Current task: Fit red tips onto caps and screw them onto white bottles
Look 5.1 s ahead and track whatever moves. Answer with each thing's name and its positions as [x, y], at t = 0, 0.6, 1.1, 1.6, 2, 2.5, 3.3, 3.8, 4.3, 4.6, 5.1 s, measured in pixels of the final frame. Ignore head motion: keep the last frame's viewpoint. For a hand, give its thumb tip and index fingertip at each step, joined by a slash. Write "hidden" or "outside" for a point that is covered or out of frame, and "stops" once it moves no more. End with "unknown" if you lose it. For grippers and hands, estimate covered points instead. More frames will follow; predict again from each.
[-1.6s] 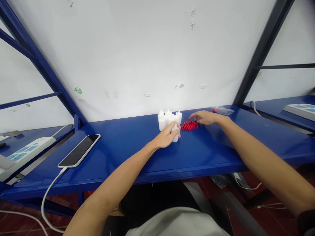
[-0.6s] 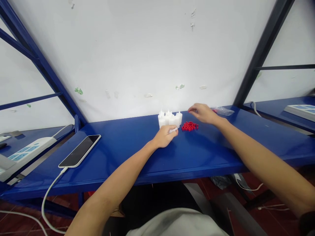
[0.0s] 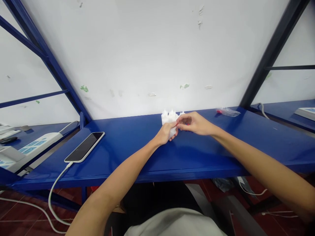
white cap with red tip: hidden hidden [171, 135] [149, 132] stops
white cap with red tip: hidden hidden hidden hidden hidden [166, 132] [167, 127] [169, 123] [166, 124] [153, 119] [149, 127]
left hand: [176, 121]/[177, 134] [179, 126]/[174, 136] [173, 138]/[170, 135] [152, 128]/[148, 125] [167, 118]/[164, 131] [168, 123]/[168, 133] [172, 131]/[172, 131] [173, 128]/[173, 127] [171, 129]/[169, 124] [158, 122]/[154, 121] [151, 129]/[150, 128]
right hand: [177, 127]/[175, 127] [176, 132]/[174, 132] [174, 134]/[172, 133] [172, 138]/[170, 138] [175, 139]/[172, 138] [175, 137]/[175, 138] [169, 134]/[168, 134] [170, 129]/[169, 129] [172, 125]/[170, 124] [186, 109]/[184, 113] [195, 119]/[198, 121]

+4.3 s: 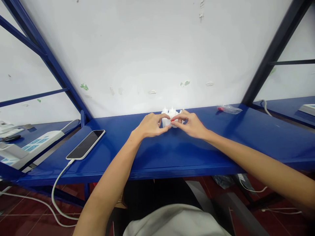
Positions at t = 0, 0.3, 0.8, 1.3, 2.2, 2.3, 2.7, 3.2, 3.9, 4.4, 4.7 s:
white cap with red tip: [166, 122] [154, 117] [149, 125] stops
left hand: [171, 126]/[169, 122] [158, 119]/[154, 119] [151, 127]/[150, 126] [149, 128]/[147, 126] [172, 128]/[172, 135] [176, 129]/[175, 136] [175, 124]/[171, 133] [175, 127]/[171, 133] [176, 127]/[170, 134] stops
right hand: [172, 123]/[170, 122] [186, 106]/[185, 110] [196, 117]/[198, 119] [195, 119]/[194, 120] [198, 116]/[196, 116] [196, 115]/[195, 117] [191, 116]/[191, 118] [191, 118]/[186, 121] [188, 121]/[185, 124] [189, 123]/[188, 126] [187, 125]/[186, 129]

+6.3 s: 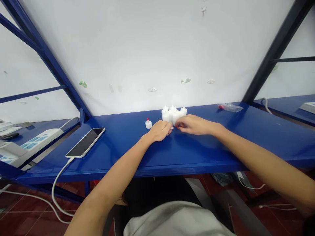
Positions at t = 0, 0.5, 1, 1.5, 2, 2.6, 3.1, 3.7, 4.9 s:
white cap with red tip: hidden hidden hidden [168, 123] [148, 119] stops
left hand: [171, 124]/[169, 135] [175, 121]/[172, 132] [175, 126]/[174, 133] [169, 126]/[167, 120] [150, 121]/[150, 120] [148, 123]/[148, 120] [149, 123]/[147, 118] [148, 121]/[148, 119] [171, 125]/[173, 122]
right hand: [181, 129]/[178, 129] [174, 127]/[174, 125] [174, 130]/[172, 129] [175, 124]/[173, 121] [172, 124]/[172, 125] [171, 127]/[170, 128] [171, 130]/[170, 131] [172, 132]/[170, 132] [170, 128]/[165, 121]

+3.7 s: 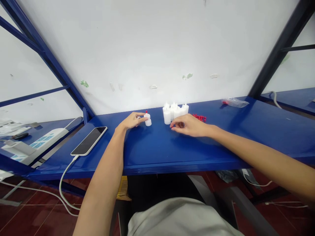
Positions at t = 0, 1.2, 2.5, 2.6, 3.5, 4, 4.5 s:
white cap with red tip: hidden hidden hidden hidden [162, 124] [165, 121] [169, 118]
left hand: [149, 119]/[149, 117] [172, 122]/[174, 119] [149, 114]/[146, 112] [148, 114]/[145, 111] [163, 116]/[170, 113] [172, 126]/[179, 118] [171, 121]/[173, 115]
right hand: [173, 129]/[171, 130] [171, 125]/[166, 118] [190, 126]/[190, 128] [189, 126]/[189, 128] [173, 123]/[172, 122] [172, 128]/[171, 129] [175, 117]/[173, 114]

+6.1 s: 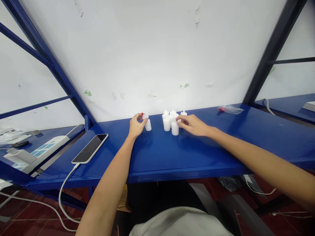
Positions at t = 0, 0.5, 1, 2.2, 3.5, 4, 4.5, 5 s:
white plastic bottle: [175, 128] [172, 131] [172, 131] [174, 136] hidden hidden hidden [168, 137]
white cap with red tip: hidden hidden hidden hidden hidden [170, 137] [154, 131] [154, 132]
left hand: [147, 118]/[146, 116] [143, 116]/[144, 113] [168, 125]/[168, 124] [176, 137]/[179, 134] [175, 129]/[172, 139] [172, 139]/[170, 136] [159, 126]/[156, 125] [173, 125]/[176, 123]
right hand: [178, 124]/[175, 123] [183, 121]/[181, 123] [194, 130]/[186, 129] [188, 135]/[183, 135] [173, 133]/[171, 133] [174, 135]/[171, 135] [174, 132]/[170, 131] [171, 129]/[170, 122]

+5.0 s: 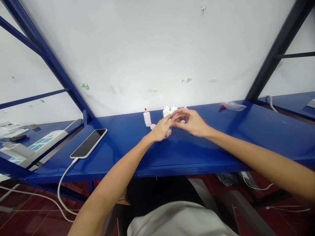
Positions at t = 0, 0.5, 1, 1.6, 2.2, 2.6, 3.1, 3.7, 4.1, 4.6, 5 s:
white cap with red tip: hidden hidden [168, 126] [153, 120] stops
left hand: [174, 121]/[178, 119] [175, 121]/[179, 118] [176, 129]/[173, 123] [155, 122]/[154, 117] [155, 124]/[153, 120] [155, 125]/[152, 121] [155, 126]/[151, 123] [157, 126]/[152, 127] [154, 126]/[148, 132] [168, 121]/[171, 128] [171, 128]/[172, 126]
right hand: [172, 125]/[171, 117] [172, 127]/[171, 118] [172, 124]/[172, 119] [173, 135]/[172, 133] [179, 134]/[177, 134] [175, 135]/[176, 135] [173, 133]/[174, 133] [174, 133]/[174, 134] [174, 132]/[175, 132] [170, 128]/[168, 128] [169, 131]/[166, 133]

